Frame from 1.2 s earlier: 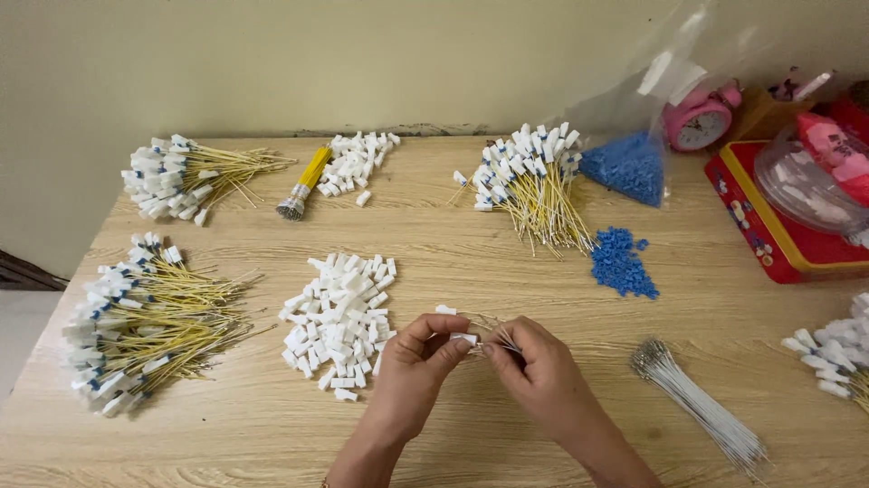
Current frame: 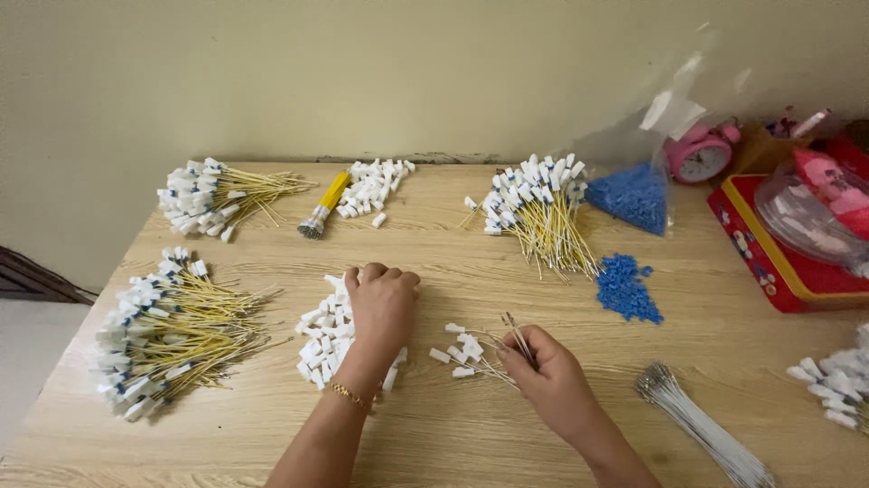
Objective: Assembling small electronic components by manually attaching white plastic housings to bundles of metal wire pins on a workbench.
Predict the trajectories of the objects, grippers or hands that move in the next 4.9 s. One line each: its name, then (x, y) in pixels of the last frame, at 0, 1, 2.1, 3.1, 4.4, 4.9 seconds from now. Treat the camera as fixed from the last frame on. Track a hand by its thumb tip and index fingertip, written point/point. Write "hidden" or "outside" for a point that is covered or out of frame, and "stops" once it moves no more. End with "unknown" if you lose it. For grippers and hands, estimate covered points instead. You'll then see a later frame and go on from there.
white plastic housing: hidden (478, 355) (473, 356) (473, 355) (489, 321) (494, 315)
white plastic housing: hidden (409, 284) (409, 284) (409, 284) hidden (468, 340)
left hand: (411, 292)/(413, 285) (466, 347)/(476, 339) (468, 356)/(470, 344) (464, 352)/(468, 343) (410, 285)/(404, 279) (468, 353)/(469, 338)
right hand: (504, 354)/(503, 350) (500, 362)/(495, 356) (501, 372)/(504, 358) (502, 373)/(501, 364) (505, 343)/(504, 327) (507, 347)/(499, 346)

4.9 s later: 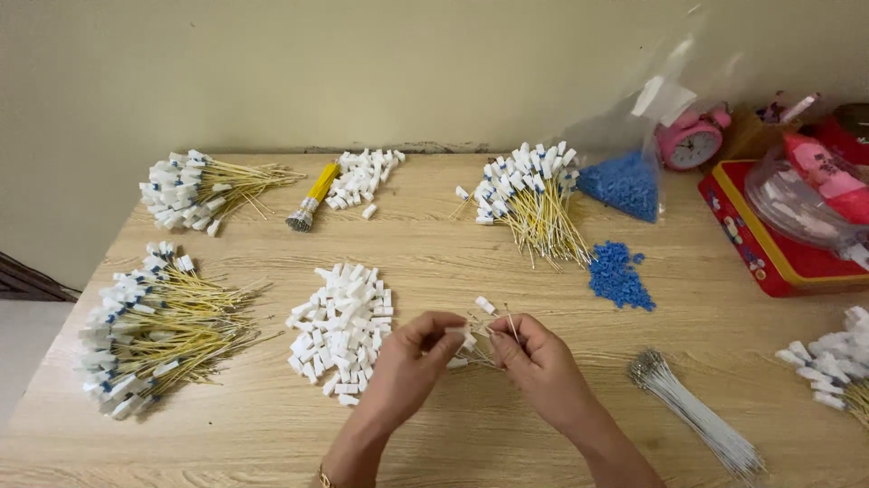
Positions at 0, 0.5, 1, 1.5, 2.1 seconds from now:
white plastic housing: (459, 331) (463, 337) (468, 343) (470, 345) hidden
left hand: (459, 344)/(460, 329) (466, 344)/(473, 345) (456, 342)/(466, 337) stops
right hand: (498, 337)/(490, 336) (491, 353)/(490, 347) (494, 359)/(494, 352) (493, 359)/(491, 350) (485, 351)/(488, 345)

